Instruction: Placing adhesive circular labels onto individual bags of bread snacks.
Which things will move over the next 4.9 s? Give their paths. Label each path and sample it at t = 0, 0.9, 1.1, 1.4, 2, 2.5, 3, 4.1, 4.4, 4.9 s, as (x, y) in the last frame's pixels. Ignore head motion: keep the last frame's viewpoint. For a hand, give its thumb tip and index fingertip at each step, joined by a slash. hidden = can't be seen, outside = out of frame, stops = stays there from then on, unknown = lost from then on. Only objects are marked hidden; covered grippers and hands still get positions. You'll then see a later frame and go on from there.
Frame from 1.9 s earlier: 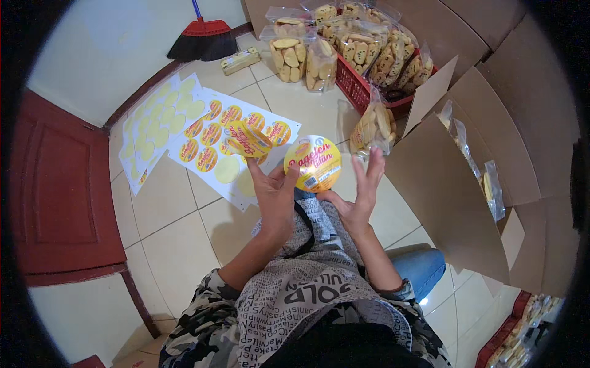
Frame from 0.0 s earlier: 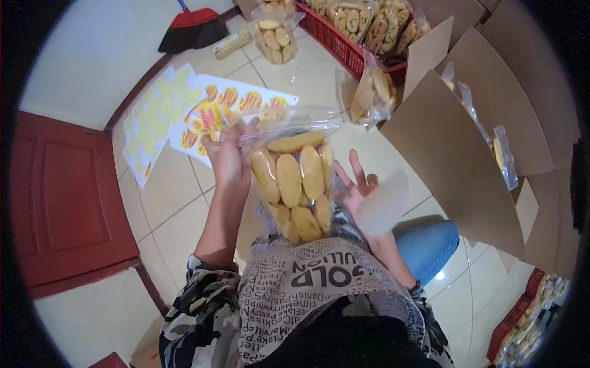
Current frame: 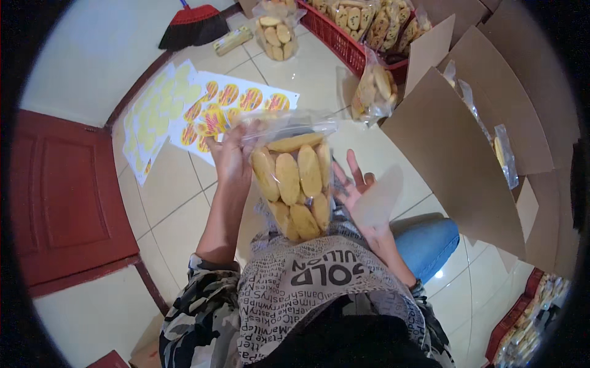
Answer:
round yellow label: (379, 197) (333, 166) (327, 170) (303, 179) (300, 181) stops
round yellow label: (213, 121) (228, 172) (234, 172) (233, 170) (229, 172) (231, 170) (230, 172) (234, 171) stops
left hand: (242, 124)/(216, 123) (262, 188)/(232, 180) (266, 188)/(241, 181) (269, 187)/(247, 179) (271, 188)/(235, 183) (272, 190)/(236, 181) (270, 190)/(240, 181) stops
right hand: (378, 189)/(374, 177) (354, 178)/(349, 176) (351, 175)/(343, 172) (333, 176)/(327, 179) (327, 179)/(324, 179) stops

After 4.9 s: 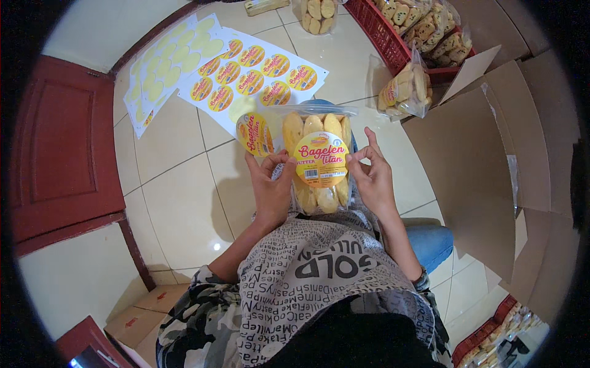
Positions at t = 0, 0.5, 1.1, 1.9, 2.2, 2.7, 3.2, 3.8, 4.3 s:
round yellow label: (321, 160) (320, 160) (319, 160) (319, 159) (318, 162) (317, 161) (317, 160) (374, 164) hidden
round yellow label: (254, 134) (257, 134) (256, 136) (269, 143) (269, 134) (269, 98) (251, 126) (315, 74) (338, 87)
clear bag of bread snacks: (317, 161) (317, 161) (317, 161) (315, 154) (316, 158) (317, 158) (317, 161) (387, 142) (425, 157)
left hand: (294, 161)/(262, 145) (295, 161)/(267, 146) (292, 162)/(268, 150) (301, 174)/(281, 141) (306, 186)/(276, 152) (315, 142)/(277, 116) (287, 142)/(260, 137) (347, 113)/(309, 90) (319, 112)/(325, 100)
right hand: (351, 159)/(352, 160) (350, 159)/(352, 162) (350, 159)/(349, 162) (311, 184)/(328, 143) (320, 184)/(348, 157) (326, 127)/(341, 103) (356, 124)/(351, 116) (448, 125)/(438, 115) (442, 182)/(443, 180)

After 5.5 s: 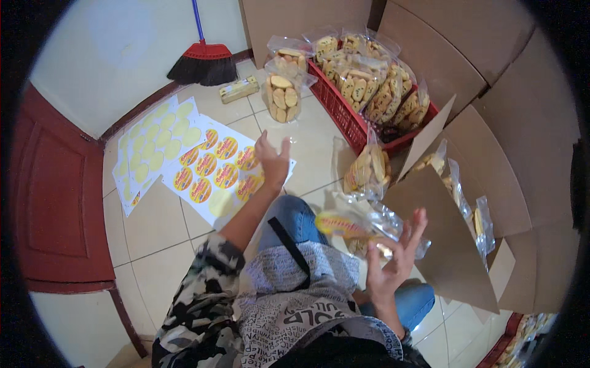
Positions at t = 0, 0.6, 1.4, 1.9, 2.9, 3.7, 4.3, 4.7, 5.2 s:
round yellow label: (345, 225) (332, 238) (328, 254) (305, 253) (293, 256) stops
clear bag of bread snacks: (283, 95) (276, 101) (286, 253) (282, 259) stops
left hand: (287, 140)/(264, 130) (257, 90)/(256, 86) (242, 214)/(251, 216) (253, 260)/(262, 258) (267, 263)/(269, 265) (267, 265)/(266, 268) stops
right hand: (373, 242)/(376, 243) (354, 247)/(357, 243) (340, 261)/(333, 259) (328, 256)/(323, 255) (315, 259)/(316, 263) stops

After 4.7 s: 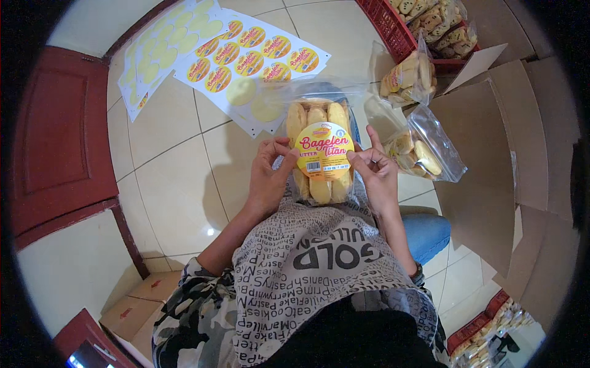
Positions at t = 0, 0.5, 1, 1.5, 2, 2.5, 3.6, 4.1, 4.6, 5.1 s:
round yellow label: (324, 151) (323, 151) (322, 152) (320, 152) (322, 152) (322, 151) (360, 62) (362, 44) stops
round yellow label: (218, 79) (218, 79) (218, 79) (218, 79) (218, 79) (218, 79) (218, 79) (218, 79) (218, 79) (224, 68)
clear bag of bread snacks: (319, 148) (319, 148) (319, 148) (319, 148) (319, 148) (319, 145) (370, 48) (373, 39) (381, 38) (381, 38)
white sheet of round labels: (249, 63) (249, 63) (249, 63) (249, 63) (249, 63) (249, 63) (249, 63) (249, 63) (249, 56) (255, 51)
left hand: (296, 154)/(292, 160) (295, 154)/(292, 161) (295, 156)/(291, 161) (293, 155)/(290, 160) (294, 156)/(291, 157) (314, 177)/(301, 138) (280, 74)/(247, 74) (271, 103)/(235, 112) (260, 99)/(236, 106) (253, 94)/(239, 99)
right hand: (351, 156)/(352, 162) (350, 155)/(352, 163) (348, 157)/(348, 159) (347, 154)/(349, 161) (356, 160)/(355, 155) (323, 168)/(353, 139) (406, 22)/(398, 17) (366, 32)/(367, 7) (325, 129)/(326, 108) (322, 139)/(321, 117)

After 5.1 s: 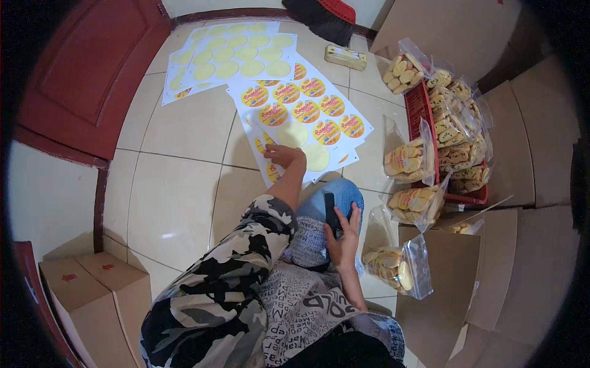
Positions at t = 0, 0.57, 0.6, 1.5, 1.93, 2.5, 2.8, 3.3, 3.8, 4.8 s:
round yellow label: (273, 114) (283, 144) (284, 147) (294, 179) (310, 165) (376, 130) (364, 135) (344, 155) (414, 194) (363, 209)
white sheet of round labels: (305, 113) (320, 142) (320, 144) (317, 186) (316, 185) (321, 163) (311, 132) stops
left hand: (283, 150)/(268, 147) (303, 164)/(302, 160) (301, 169)/(301, 164) (302, 200)/(303, 182) (302, 204)/(298, 186) (289, 171)/(286, 157) (303, 144)/(315, 148) (322, 162)/(321, 147) (355, 121)/(342, 100) (403, 50)/(400, 47)
right hand: (329, 226)/(338, 208) (346, 214)/(346, 189) (348, 216)/(342, 193) (307, 191)/(305, 183) (325, 158)/(321, 167) (390, 142)/(375, 141) (373, 157)/(379, 151) (351, 182)/(394, 165) (399, 215)/(406, 215) (343, 238)/(352, 230)

